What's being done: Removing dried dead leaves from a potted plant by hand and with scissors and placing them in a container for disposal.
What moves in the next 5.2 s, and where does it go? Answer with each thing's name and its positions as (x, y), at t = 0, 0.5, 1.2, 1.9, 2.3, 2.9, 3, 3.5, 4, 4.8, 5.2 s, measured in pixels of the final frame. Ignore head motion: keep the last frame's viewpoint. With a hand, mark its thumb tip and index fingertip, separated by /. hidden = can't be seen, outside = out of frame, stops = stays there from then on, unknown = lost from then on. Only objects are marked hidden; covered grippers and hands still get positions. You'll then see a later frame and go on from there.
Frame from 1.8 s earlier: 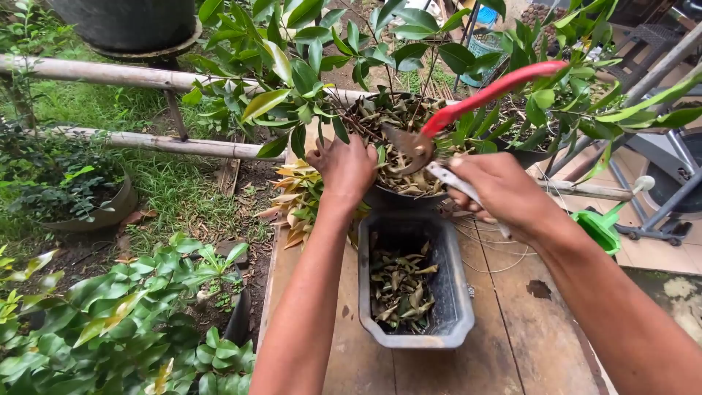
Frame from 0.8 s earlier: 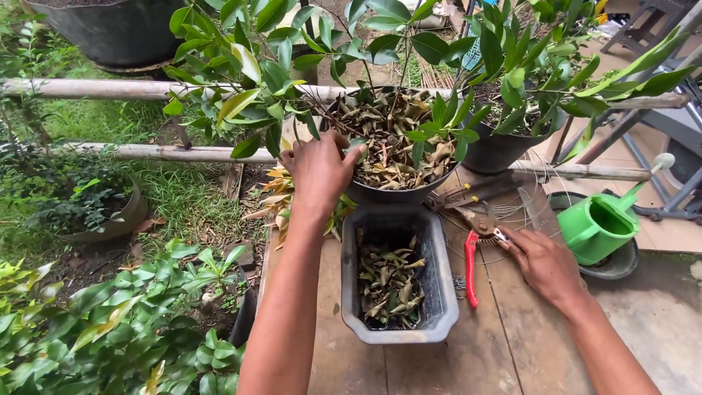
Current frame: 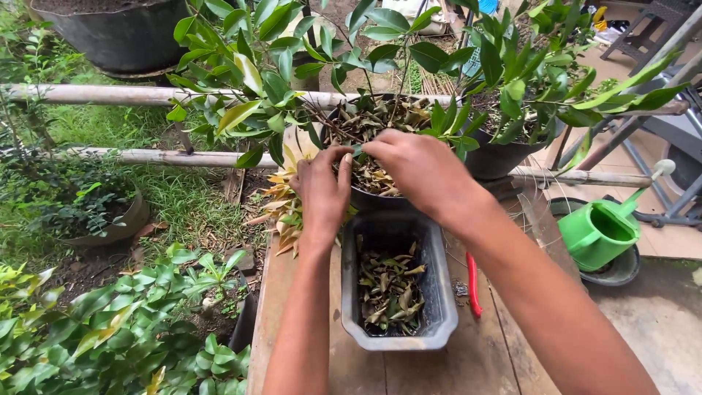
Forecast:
small dark green leaf: (358, 150) (351, 147) (392, 297) stops
left hand: (347, 156)/(351, 150) (335, 152)/(342, 153) (339, 167)/(344, 164) (339, 168)/(340, 153) (318, 159)/(331, 141) (321, 163)/(317, 157) (321, 163)/(317, 155) (325, 162)/(326, 155) (329, 161)/(335, 157) (285, 201)/(291, 198) (317, 180)/(319, 170)
right hand: (380, 155)/(367, 153) (373, 148)/(369, 144) (375, 170)/(365, 170) (377, 156)/(381, 163) (377, 187)/(368, 167) (367, 143)/(361, 138) (372, 150)/(361, 143) (365, 148)/(361, 144) (359, 159)/(354, 152) (356, 173)/(353, 167) (394, 172)/(390, 165)

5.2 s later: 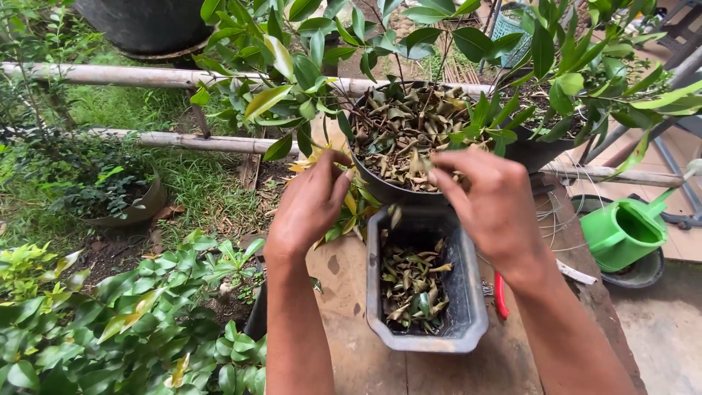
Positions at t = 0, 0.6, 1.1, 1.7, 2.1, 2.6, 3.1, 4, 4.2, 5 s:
left hand: (348, 176)/(349, 165) (370, 163)/(364, 151) (378, 177)/(375, 168) (364, 176)/(359, 156) (346, 171)/(344, 154) (357, 165)/(358, 147) (362, 165)/(352, 125) (358, 154)/(364, 123) (353, 159)/(360, 121) (374, 149)/(374, 145)
right hand: (432, 171)/(428, 163) (462, 177)/(488, 188) (480, 163)/(485, 163) (463, 178)/(482, 152) (495, 156)/(489, 121) (485, 170)/(492, 147) (476, 157)/(471, 131) (469, 168)/(474, 163) (467, 163)/(476, 154) (495, 134)/(485, 140)

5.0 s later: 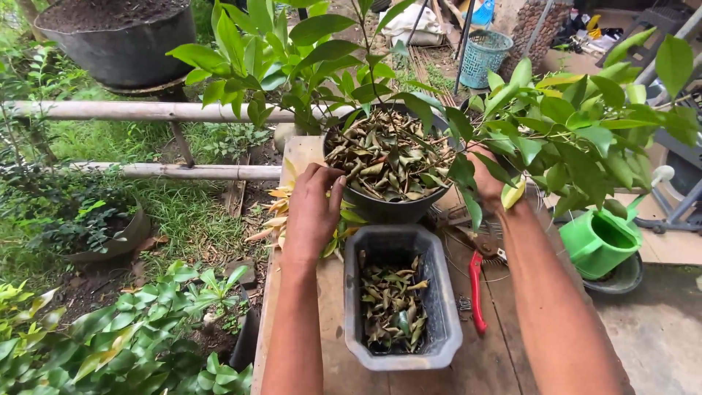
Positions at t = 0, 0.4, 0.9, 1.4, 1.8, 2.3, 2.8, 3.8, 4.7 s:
left hand: (344, 179)/(344, 175) (355, 185)/(349, 185) (359, 178)/(352, 176) (363, 177)/(358, 176) (388, 192)/(382, 190) (391, 208)/(388, 182) (396, 204)/(391, 202) (383, 202)/(383, 199) (388, 197)/(389, 189)
right hand: (463, 158)/(455, 164) (458, 151)/(458, 142) (442, 194)/(436, 191) (429, 172)/(435, 175) (439, 220)/(444, 225) (420, 201)/(417, 194) (424, 212)/(421, 202) (439, 205)/(419, 194) (433, 217)/(416, 220)

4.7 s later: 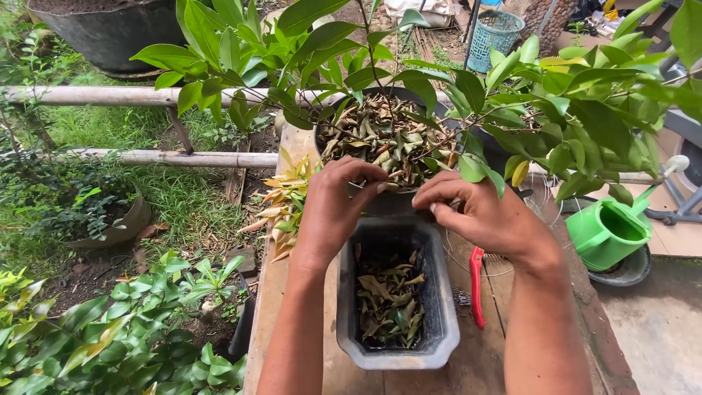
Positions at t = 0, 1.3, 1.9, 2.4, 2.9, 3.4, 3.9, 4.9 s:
left hand: (385, 187)/(386, 178) (349, 173)/(344, 158) (356, 159)/(348, 150) (376, 206)/(378, 194) (339, 173)/(337, 176) (366, 187)/(358, 193) stops
right hand: (432, 208)/(414, 211) (383, 205)/(378, 191) (397, 186)/(388, 178) (418, 225)/(409, 215) (401, 188)/(420, 191) (433, 176)/(445, 175) (479, 187)/(477, 186) (474, 63)/(478, 75)

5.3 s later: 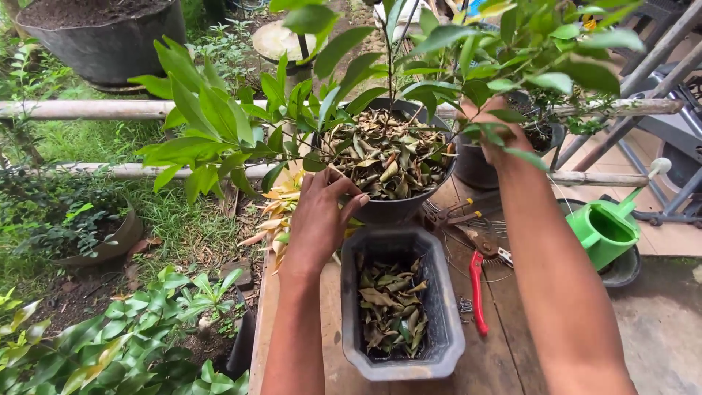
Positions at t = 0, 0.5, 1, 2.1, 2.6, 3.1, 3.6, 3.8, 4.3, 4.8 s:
small black pot with bonsai: (502, 143) (508, 143) (500, 143) (491, 133) stops
pale green wilted leaf: hidden hidden hidden hidden hidden (398, 147) (405, 236) (391, 323) stops
left hand: (366, 198)/(359, 202) (366, 198)/(360, 201) (368, 199)/(361, 202) (355, 191)/(352, 189) (355, 187)/(351, 182) (365, 182)/(356, 180) (372, 182)/(368, 180) (373, 190)/(368, 184) (373, 190)/(372, 187) (376, 191)/(373, 189)
right hand: (460, 97)/(462, 119) (523, 149)/(550, 153) (533, 143)/(537, 141) (420, 180)/(408, 172) (386, 186)/(390, 160) (395, 157)/(393, 157) (425, 234)/(419, 236) (408, 213)/(395, 213) (414, 178)/(413, 176) (412, 194)/(405, 177)

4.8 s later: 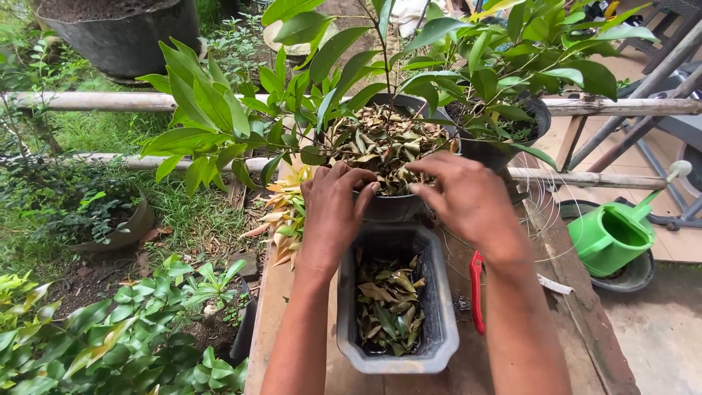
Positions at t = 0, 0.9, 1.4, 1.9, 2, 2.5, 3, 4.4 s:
left hand: (377, 186)/(375, 184) (368, 184)/(374, 177) (358, 193)/(369, 191) (368, 197)/(387, 197) (366, 195)/(387, 193) (357, 191)/(371, 185) (359, 191)/(371, 184) (390, 218)/(391, 206)
right hand: (413, 191)/(408, 174) (404, 240)/(400, 244) (397, 207)/(382, 191) (398, 195)/(393, 190) (407, 183)/(398, 177) (413, 205)/(400, 189) (441, 206)/(411, 198) (410, 180)/(414, 192)

